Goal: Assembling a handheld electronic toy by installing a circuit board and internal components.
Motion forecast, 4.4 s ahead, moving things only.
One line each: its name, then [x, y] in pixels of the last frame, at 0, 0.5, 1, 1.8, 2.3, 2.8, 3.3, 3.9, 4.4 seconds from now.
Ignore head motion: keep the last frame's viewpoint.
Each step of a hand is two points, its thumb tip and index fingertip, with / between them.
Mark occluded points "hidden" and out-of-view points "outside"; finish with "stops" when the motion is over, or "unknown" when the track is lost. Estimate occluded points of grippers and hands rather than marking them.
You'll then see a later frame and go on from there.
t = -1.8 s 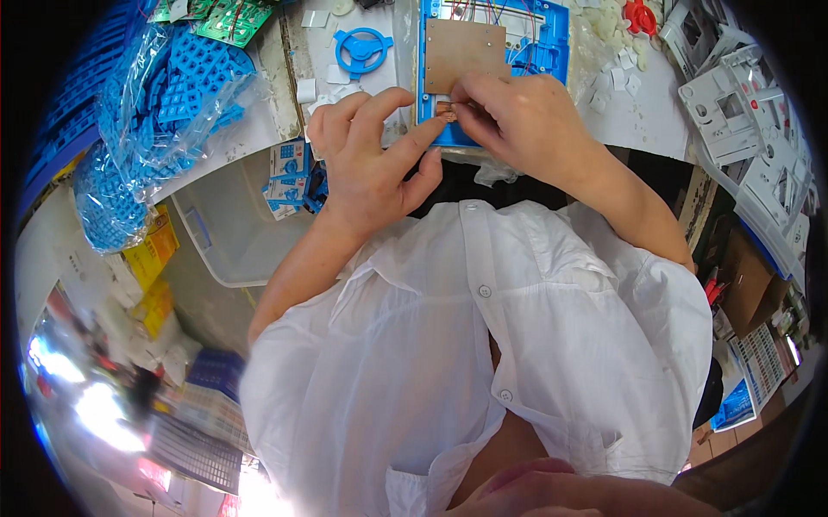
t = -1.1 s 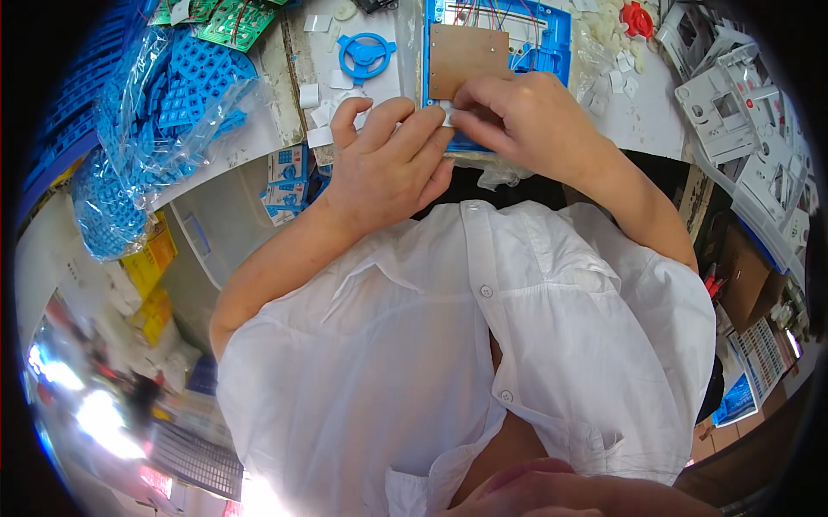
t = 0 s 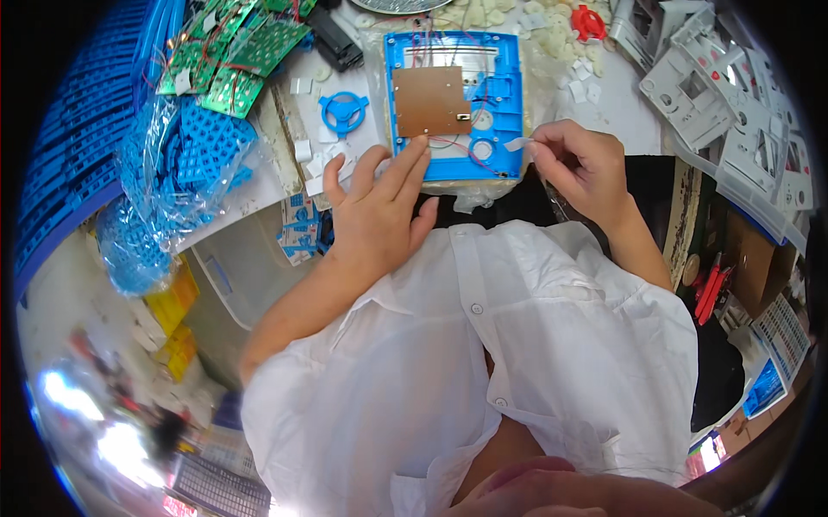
long green wire: hidden hidden hidden hidden hidden [556, 130] [573, 129] [565, 178] [565, 178]
long red wire: hidden hidden hidden hidden hidden [484, 46] [505, 86] [511, 209] [511, 209]
left hand: [423, 203]/[423, 156] [403, 199]/[416, 147] [412, 199]/[421, 152] [399, 191]/[421, 150] [460, 99]/[456, 87] [486, 71]/[464, 65] [473, 79]/[465, 83] [467, 149]/[477, 137] [468, 136]/[473, 127]
right hand: [530, 146]/[533, 142] [510, 140]/[513, 110] [446, 128]/[433, 110] [526, 105]/[536, 96] [506, 96]/[516, 91] [515, 138]/[521, 133] [516, 138]/[525, 135] [500, 64]/[496, 55] [489, 70]/[492, 58]

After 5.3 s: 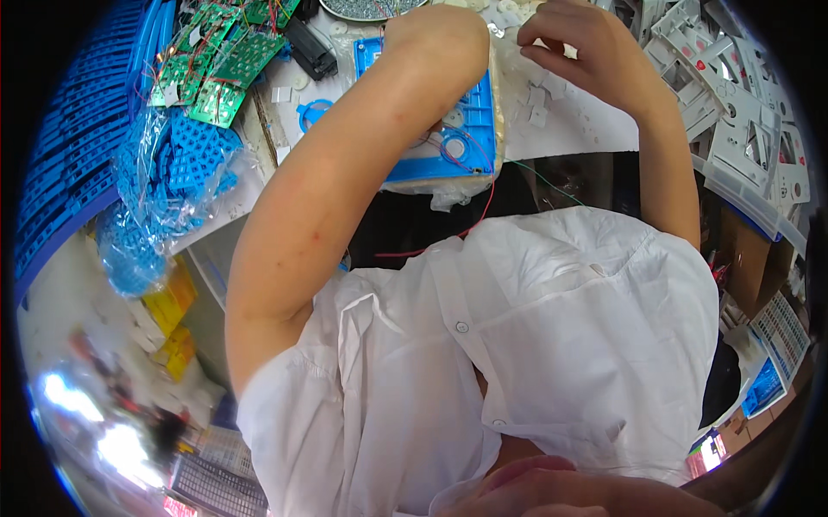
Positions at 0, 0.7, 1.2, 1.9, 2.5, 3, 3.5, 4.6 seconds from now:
brown circuit board with wires: hidden hidden [422, 109] [419, 110] [419, 112] [403, 102] [409, 107] [410, 111]
left hand: [455, 58]/[454, 53] [460, 112]/[452, 105] [417, 82]/[409, 76] [405, 82]/[408, 52] [397, 130]/[431, 89] [399, 36]/[387, 30] [426, 52]/[425, 43] [424, 71]/[428, 65]
right hand: [531, 52]/[538, 46] [542, 77]/[535, 64] [476, 82]/[468, 68] [436, 77]/[432, 63] [424, 23]/[398, 10] [469, 70]/[462, 60] [464, 94]/[458, 85] [456, 88]/[455, 76]

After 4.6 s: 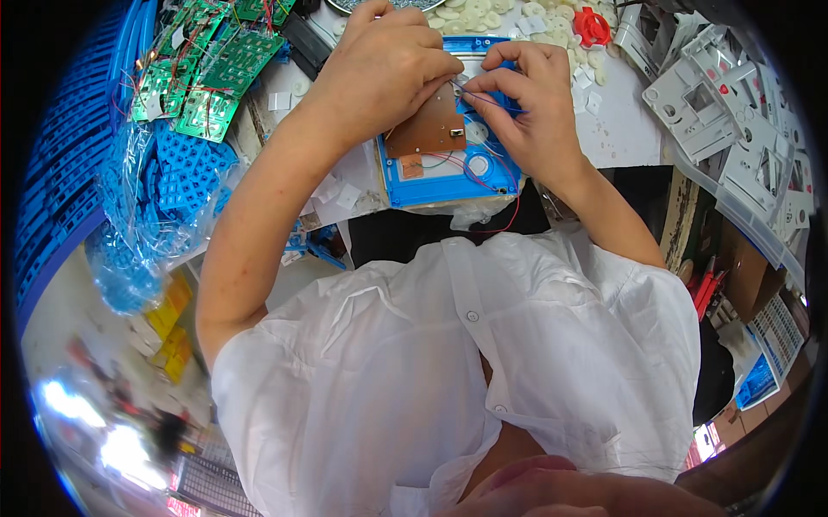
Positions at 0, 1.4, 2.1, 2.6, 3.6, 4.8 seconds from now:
left hand: [442, 79]/[446, 72] [448, 83]/[435, 80] [439, 69]/[430, 65] [444, 66]/[430, 62] [433, 62]/[422, 60] [433, 71]/[414, 64]
right hand: [474, 98]/[474, 85] [482, 131]/[471, 102] [478, 133]/[467, 101] [483, 130]/[467, 98] [483, 130]/[465, 97] [450, 74]/[447, 54]

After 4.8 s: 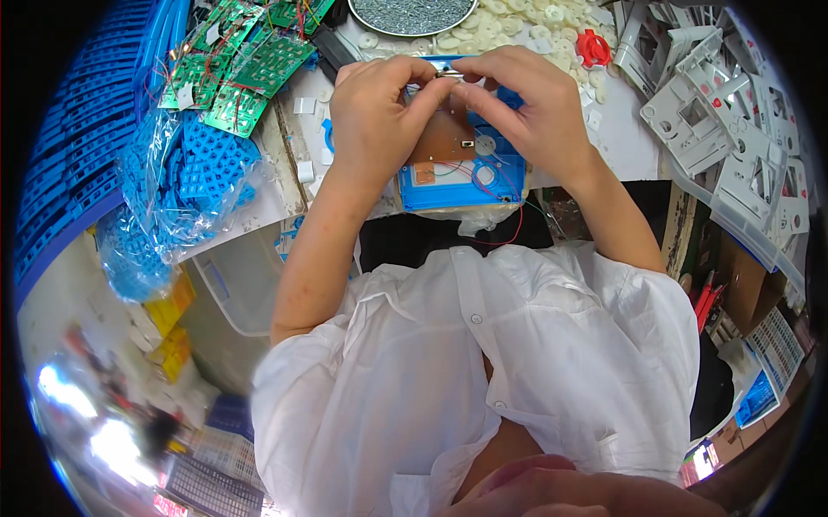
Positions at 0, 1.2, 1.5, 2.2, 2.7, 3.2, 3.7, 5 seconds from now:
long black plastic module: hidden hidden hidden hidden [508, 84] [473, 141] [460, 136] [464, 147]
left hand: [448, 87]/[432, 80] [434, 99]/[431, 92] [433, 106]/[424, 105] [435, 102]/[428, 100] [419, 95]/[410, 92] [414, 102]/[411, 95] [421, 109]/[422, 101] [427, 157]/[433, 127]
right hand: [464, 90]/[462, 71] [506, 39]/[471, 16] outside outside [512, 72]/[499, 30] [514, 136]/[483, 87] [489, 157]/[472, 105] [479, 163]/[455, 122]

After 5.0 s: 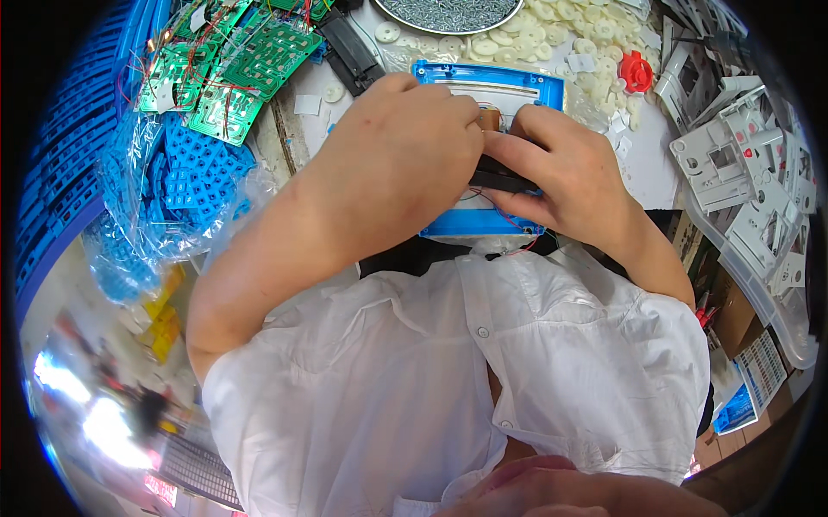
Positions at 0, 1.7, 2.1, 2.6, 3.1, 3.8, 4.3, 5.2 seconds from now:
long black plastic module: [492, 173] [497, 168] [519, 174] [519, 174] [485, 164] [482, 158] [496, 125] [488, 93]
gray electric screwdriver: hidden hidden [738, 247] [731, 273] [690, 236] [673, 250] [770, 111] hidden
left hand: [448, 180]/[460, 147] [489, 107]/[501, 99] [501, 162]/[506, 157] [495, 165]/[491, 143] [472, 188]/[465, 142] [474, 187]/[466, 141] [487, 160]/[469, 107] [449, 151]/[465, 112]

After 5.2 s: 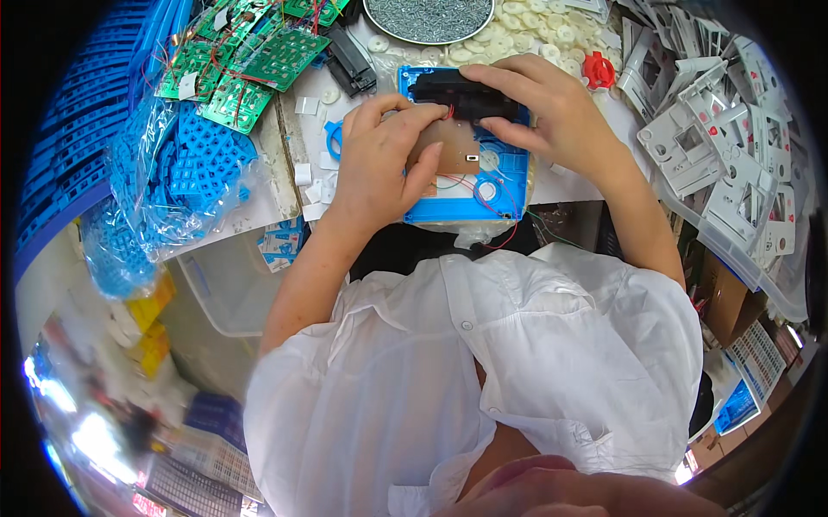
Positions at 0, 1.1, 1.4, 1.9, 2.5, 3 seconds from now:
long black plastic module: [463, 96] [461, 92] [456, 87] [456, 87] [456, 87] [480, 90]
gray electric screwdriver: hidden hidden hidden hidden [725, 129] [709, 82]
left hand: [430, 146]/[443, 109] [427, 105]/[433, 82] outside outside [508, 123]/[512, 118] [487, 104]/[483, 80]
right hand: [492, 121]/[469, 73] [503, 97]/[496, 55] unknown

